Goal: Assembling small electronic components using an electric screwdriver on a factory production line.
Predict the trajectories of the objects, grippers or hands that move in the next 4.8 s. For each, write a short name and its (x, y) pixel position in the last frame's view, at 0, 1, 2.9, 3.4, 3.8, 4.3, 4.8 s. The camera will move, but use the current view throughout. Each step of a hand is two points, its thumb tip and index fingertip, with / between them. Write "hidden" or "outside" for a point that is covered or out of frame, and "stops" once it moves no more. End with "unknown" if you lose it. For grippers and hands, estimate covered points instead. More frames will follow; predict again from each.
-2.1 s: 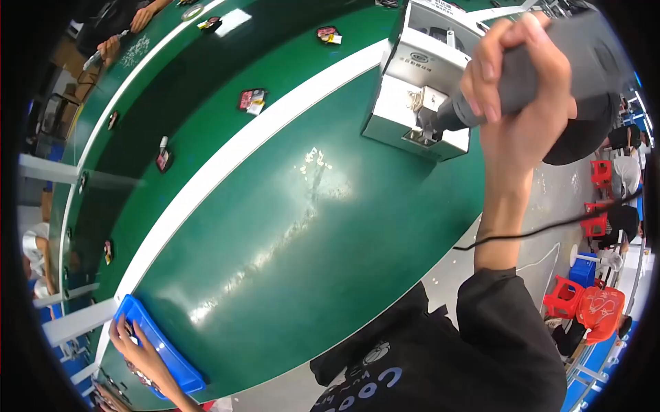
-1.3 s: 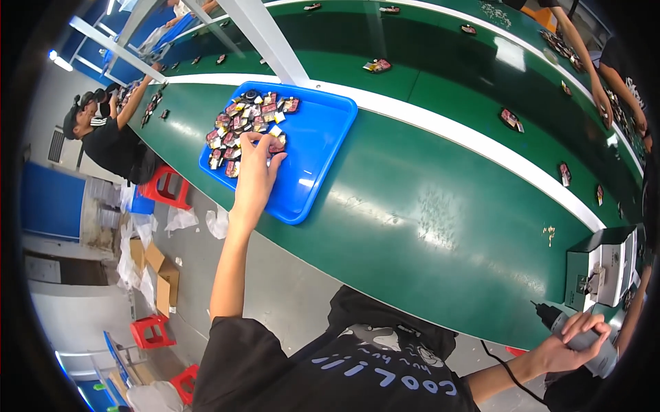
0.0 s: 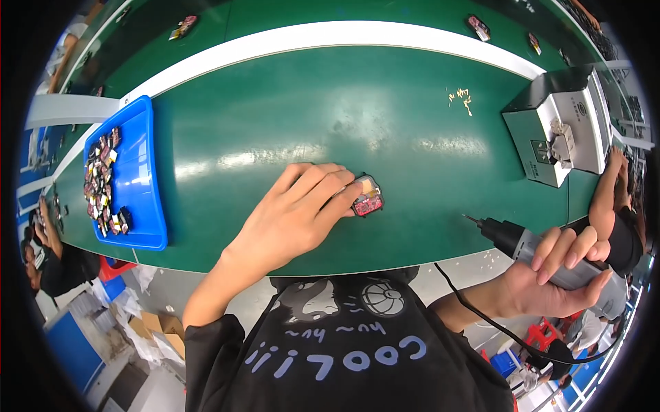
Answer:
grey electric screwdriver: (557, 263) (535, 263) (511, 269) (628, 205) (602, 149) (559, 202) (557, 229)
small black and pink electronic module: (366, 196) (375, 192) (380, 197) (353, 85) outside stops
left hand: (343, 214)/(362, 184) (370, 210)/(384, 201) (371, 227)/(381, 211) (376, 120)/(404, 102) (189, 93)/(173, 56) (137, 214)/(124, 215) (152, 210)/(126, 200)
right hand: (607, 278)/(590, 253) (600, 288)/(580, 256) (510, 259)/(495, 232) unknown

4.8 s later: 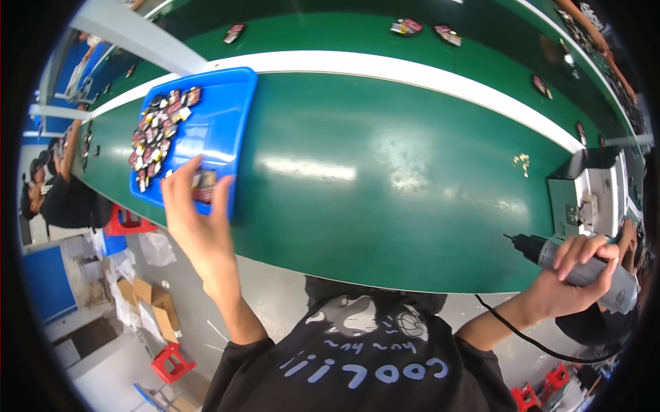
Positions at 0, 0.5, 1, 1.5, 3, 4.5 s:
grey electric screwdriver: (577, 268) (573, 291) (569, 292) (568, 291) (553, 249) (592, 309)
small black and pink electronic module: (204, 185) (464, 206) (477, 205) (487, 199) (471, 206) (577, 97)
left hand: (225, 180)/(200, 159) (420, 215)/(445, 178) (440, 214)/(459, 185) (436, 200)/(459, 186) (434, 226)/(449, 220) (490, 62)/(496, 45)
right hand: (613, 267)/(599, 253) (606, 303)/(596, 284) (602, 300)/(591, 279) (600, 297)/(587, 279) (593, 264)/(566, 232) (609, 324)/(605, 304)

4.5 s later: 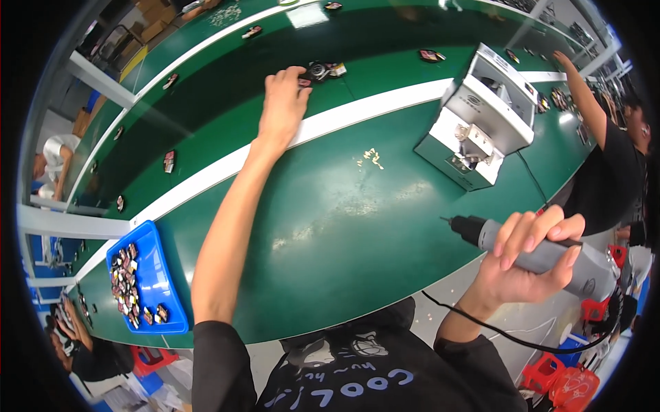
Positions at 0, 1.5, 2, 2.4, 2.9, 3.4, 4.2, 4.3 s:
grey electric screwdriver: (536, 252) (415, 240) (408, 234) (393, 233) (406, 250) (542, 212) (492, 204) (483, 218)
small black and pink electronic module: (302, 81) (322, 243) (323, 241) (324, 240) (314, 238) (261, 107) stops
small black and pink electronic module: (169, 161) (169, 161) (169, 161) (169, 161) (169, 161) (219, 189) (333, 245) (334, 245)
left hand: (306, 89)/(302, 70) (332, 252)/(328, 255) (331, 253)/(327, 257) (332, 254)/(328, 256) (327, 248)/(330, 241) (220, 127)/(211, 115) (325, 264)/(327, 253) (329, 262)/(331, 253)
right hand: (579, 252)/(555, 233) (463, 211)/(414, 214) (447, 208)/(401, 209) (413, 213)/(384, 211) (438, 242)/(415, 221) (584, 199)/(558, 182) (539, 165)/(501, 163) (533, 182)/(492, 178)

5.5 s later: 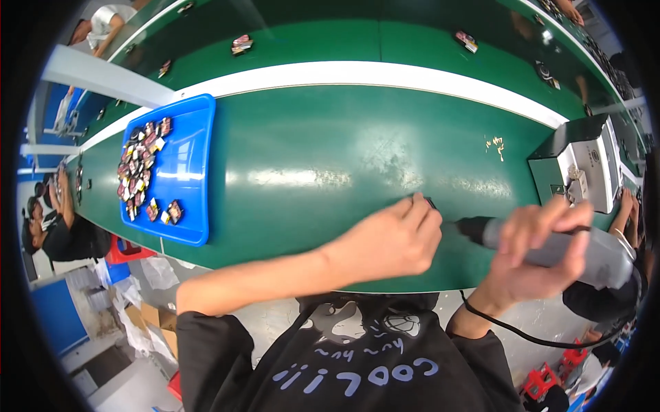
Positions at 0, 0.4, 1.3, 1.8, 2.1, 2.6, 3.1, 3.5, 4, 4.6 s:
grey electric screwdriver: (547, 247) (619, 264) (591, 245) (548, 265) (542, 264) (537, 262) (535, 248) (525, 267) (530, 287) (551, 247)
small black and pink electronic module: (428, 205) (355, 21) (355, 21) hidden hidden hidden hidden hidden hidden hidden
small black and pink electronic module: (241, 43) (303, 81) (466, 227) (456, 226) (455, 225) (454, 220) (446, 221) (441, 219) (454, 232) (454, 241)
left hand: (406, 229)/(412, 218) (278, 38)/(277, 13) (403, 231)/(424, 213) (410, 234)/(416, 227) (406, 239)/(419, 230) (409, 241)/(416, 230) (407, 238)/(415, 231) (408, 241)/(413, 237) (412, 237)/(410, 237) (411, 239)/(415, 233)

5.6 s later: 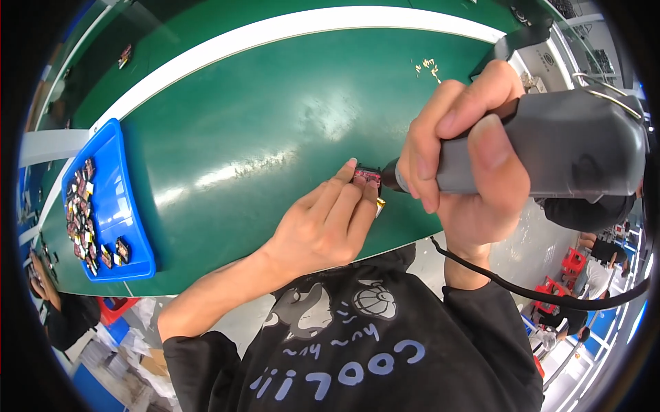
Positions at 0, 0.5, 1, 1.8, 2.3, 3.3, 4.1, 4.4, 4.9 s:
grey electric screwdriver: (516, 152) (504, 198) (519, 224) (534, 210) (515, 194) (509, 185) (488, 179) (487, 192) (487, 180)
left hand: (364, 196)/(360, 190) (363, 198)/(359, 198) (348, 205)/(363, 187) (354, 195)/(367, 181) (347, 197)/(373, 177) (356, 199)/(374, 180) (365, 197)/(371, 184) (367, 196)/(371, 181) (369, 193)/(370, 184)
right hand: (488, 131)/(452, 123) (477, 195)/(462, 162) (531, 225)/(498, 184) (582, 224)/(540, 184) (565, 187)/(513, 159) (561, 164)/(509, 151) (522, 169)/(478, 143) (523, 204)/(489, 163) (514, 185)/(475, 147)

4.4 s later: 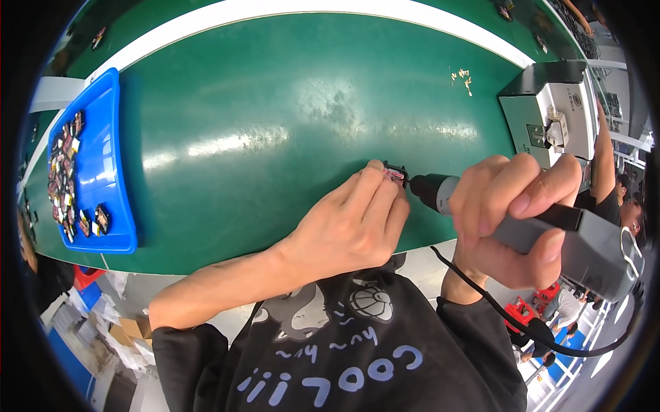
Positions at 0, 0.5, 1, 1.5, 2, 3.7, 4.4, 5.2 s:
grey electric screwdriver: (526, 227) (532, 217) (537, 207) (534, 205) (536, 208) hidden hidden hidden
left hand: (380, 199)/(388, 184) (383, 196)/(388, 187) (381, 198)/(387, 188) (381, 203)/(388, 192) (381, 201)/(384, 192) (369, 191)/(382, 187) (369, 194)/(385, 188) (377, 198)/(372, 205)
right hand: (558, 246)/(529, 199) (559, 229)/(523, 181) (582, 207)/(536, 175) (570, 192)/(525, 171) (564, 195)/(521, 168) unknown

